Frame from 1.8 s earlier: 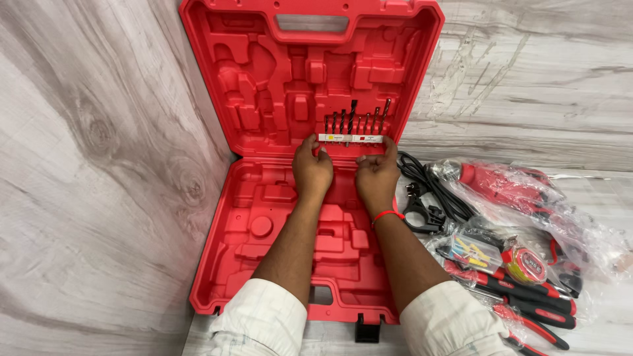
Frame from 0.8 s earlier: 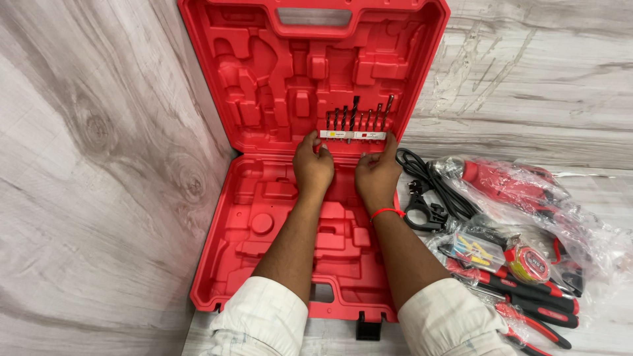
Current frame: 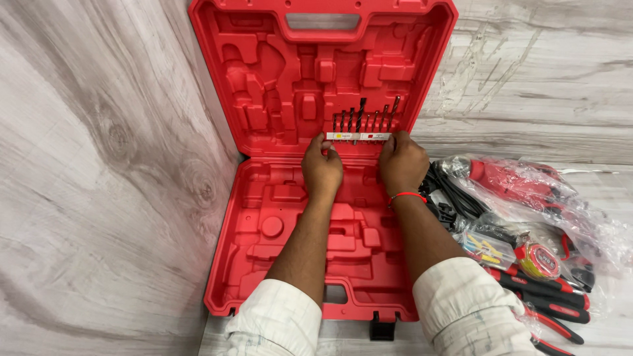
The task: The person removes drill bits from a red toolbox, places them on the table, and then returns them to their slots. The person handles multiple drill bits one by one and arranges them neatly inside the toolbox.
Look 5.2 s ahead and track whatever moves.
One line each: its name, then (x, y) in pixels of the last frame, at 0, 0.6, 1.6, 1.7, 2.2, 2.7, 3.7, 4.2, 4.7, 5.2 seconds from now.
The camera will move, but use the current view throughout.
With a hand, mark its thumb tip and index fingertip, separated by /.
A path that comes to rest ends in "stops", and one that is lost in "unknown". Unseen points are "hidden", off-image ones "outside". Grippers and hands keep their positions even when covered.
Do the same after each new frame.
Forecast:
white label tape strip: (358, 136) (356, 137) (356, 139) (356, 139) (356, 140) (360, 133) (356, 156) (345, 169) (321, 165) (316, 169)
left hand: (332, 150)/(322, 135) (331, 148)/(321, 135) (329, 149)/(320, 136) (329, 149)/(320, 136) (327, 149)/(320, 138) (328, 123)/(328, 137) (325, 183)/(317, 143) (308, 164)/(307, 150) (322, 158)/(321, 169) (314, 162)/(311, 173)
right hand: (390, 137)/(394, 141) (387, 142)/(391, 145) (385, 150)/(387, 149) (384, 151)/(386, 150) (370, 158)/(374, 157) (363, 149)/(369, 148) (360, 178)/(367, 181) (337, 188)/(345, 189) (308, 199)/(314, 196) (302, 205)/(306, 203)

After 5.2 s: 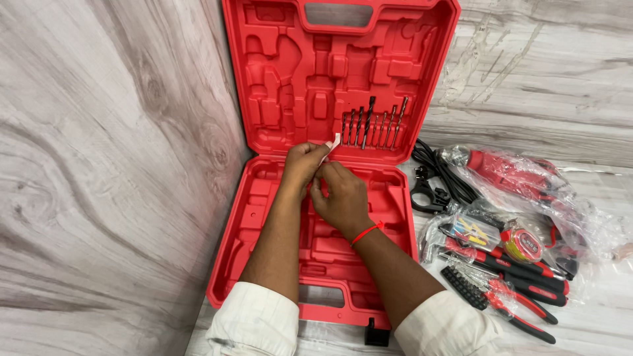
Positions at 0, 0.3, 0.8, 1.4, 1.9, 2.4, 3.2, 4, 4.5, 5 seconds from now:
white label tape strip: (330, 148) (330, 150) (317, 148) (334, 162) stops
red and black pliers in plastic wrap: (506, 299) (506, 299) (506, 299) (506, 299) (506, 312) outside outside (340, 261) stops
left hand: (328, 144)/(324, 155) (326, 153)/(323, 155) (295, 150)/(294, 145) (302, 138)/(299, 136) (308, 135)/(306, 136) (308, 136)/(307, 137) (308, 137)/(307, 138) (327, 136)/(325, 135) (366, 134)/(364, 135) (371, 138)/(369, 140)
right hand: (316, 180)/(320, 178) (317, 180)/(321, 175) (324, 175)/(327, 173) (383, 207)/(390, 203) (481, 317)/(493, 294) outside/(569, 355) outside (373, 208)/(378, 204) (409, 116)/(407, 118) outside/(607, 128)

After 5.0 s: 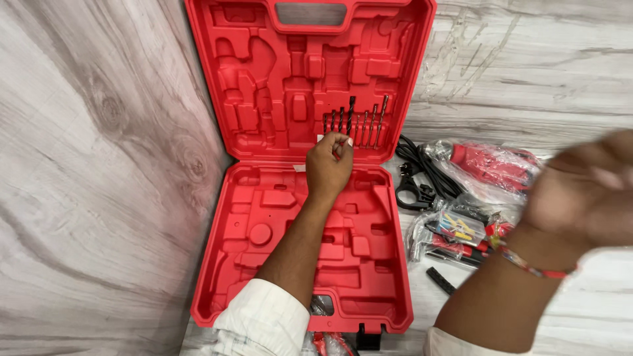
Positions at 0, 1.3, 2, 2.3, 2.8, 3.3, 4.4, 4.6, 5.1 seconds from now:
white label tape strip: (304, 167) (316, 147) (309, 152) (307, 152) stops
long silver drill bit: (381, 121) (381, 121) (381, 121) (381, 121) (381, 121) (382, 121) (391, 123) (404, 119) (404, 187)
left hand: (351, 143)/(349, 145) (321, 143)/(308, 136) (307, 152)/(305, 152) (303, 151)/(303, 151) (259, 128)/(258, 129) (352, 156)/(353, 148) (362, 172)/(356, 127) (365, 172)/(357, 129) (384, 159)/(392, 156)
right hand: (627, 132)/(587, 126) (377, 119)/(379, 121) (375, 122)/(377, 124) (376, 122)/(377, 123) (376, 122)/(379, 124) (375, 124)/(379, 125) (384, 124)/(386, 123) (404, 115)/(397, 117) (419, 184)/(402, 188)

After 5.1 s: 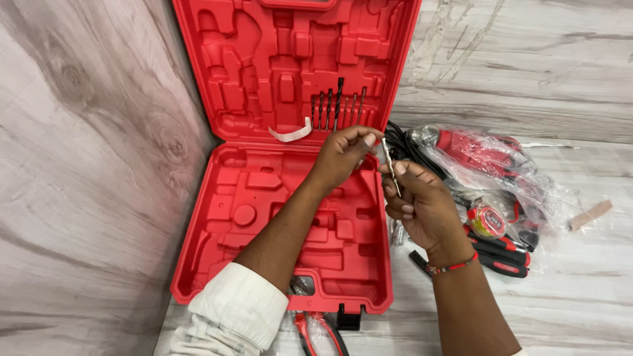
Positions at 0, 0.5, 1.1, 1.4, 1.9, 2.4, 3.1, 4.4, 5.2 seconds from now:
long silver drill bit: (392, 168) (387, 144) (390, 137) (399, 151) (417, 179) (463, 244) (462, 262) (443, 246) (443, 246)
left hand: (371, 137)/(380, 134) (351, 128)/(363, 122) (352, 131)/(359, 116) (366, 144)/(373, 131) (393, 167)/(402, 159) (391, 162)/(397, 162) (391, 164)/(395, 165) (361, 143)/(363, 142) (345, 126)/(346, 126)
right hand: (404, 163)/(386, 166) (424, 160)/(410, 151) (426, 161)/(424, 146) (423, 167)/(419, 155) (426, 190)/(419, 190) (465, 254)/(463, 248) (458, 269)/(459, 261) (466, 215)/(462, 209) (362, 95)/(360, 100)

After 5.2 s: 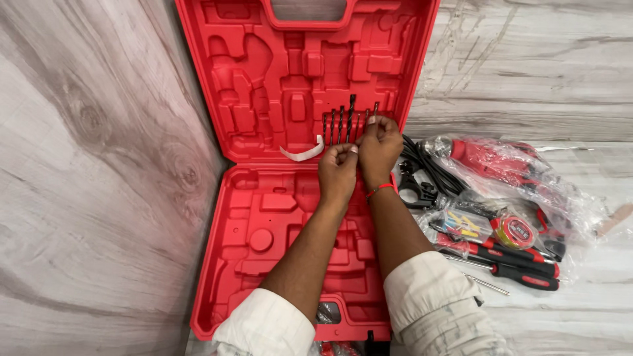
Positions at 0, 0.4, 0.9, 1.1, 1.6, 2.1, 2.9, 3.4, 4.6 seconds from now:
medium silver drill bit: (373, 122) (373, 127) (374, 126) (375, 130) (407, 146) (409, 183) (403, 164) (408, 164) (464, 230)
left hand: (355, 149)/(355, 148) (354, 153)/(349, 147) (354, 163)/(347, 144) (356, 161)/(347, 144) (362, 154)/(353, 145) (401, 172)/(409, 168) (376, 157)/(382, 144) (377, 160)/(383, 147) (429, 215)/(434, 209)
right hand: (372, 118)/(369, 123) (373, 122)/(370, 127) (374, 124)/(369, 129) (375, 125)/(372, 128) (420, 137)/(406, 143) (424, 179)/(412, 181) (440, 180)/(434, 169) (447, 175)/(443, 170) (473, 238)/(468, 237)

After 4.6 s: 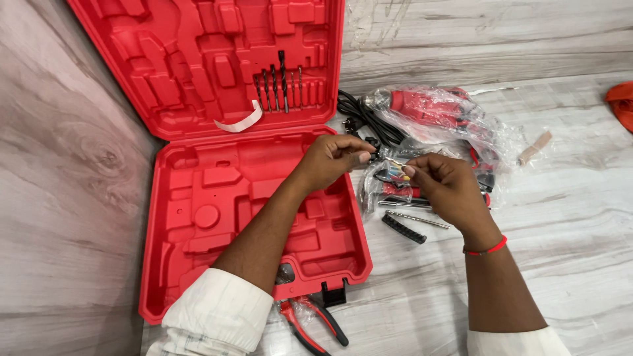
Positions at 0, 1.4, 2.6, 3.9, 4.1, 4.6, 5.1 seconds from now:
medium silver drill bit: (405, 168) (426, 216) (408, 210) stops
short silver drill bit: (301, 87) (301, 87) (300, 77) (340, 114) (368, 134) (365, 143) (362, 137)
left hand: (367, 156)/(373, 150) (346, 138)/(347, 138) (295, 120)/(292, 111) (302, 108)/(295, 88) (331, 111)/(339, 102) (351, 136)/(356, 127) (338, 126)/(342, 121)
right hand: (409, 171)/(406, 172) (450, 205)/(446, 201) (294, 69)/(296, 71) (343, 98)/(337, 104) (374, 129)/(362, 132) (372, 137)/(362, 136) (378, 136)/(370, 134)

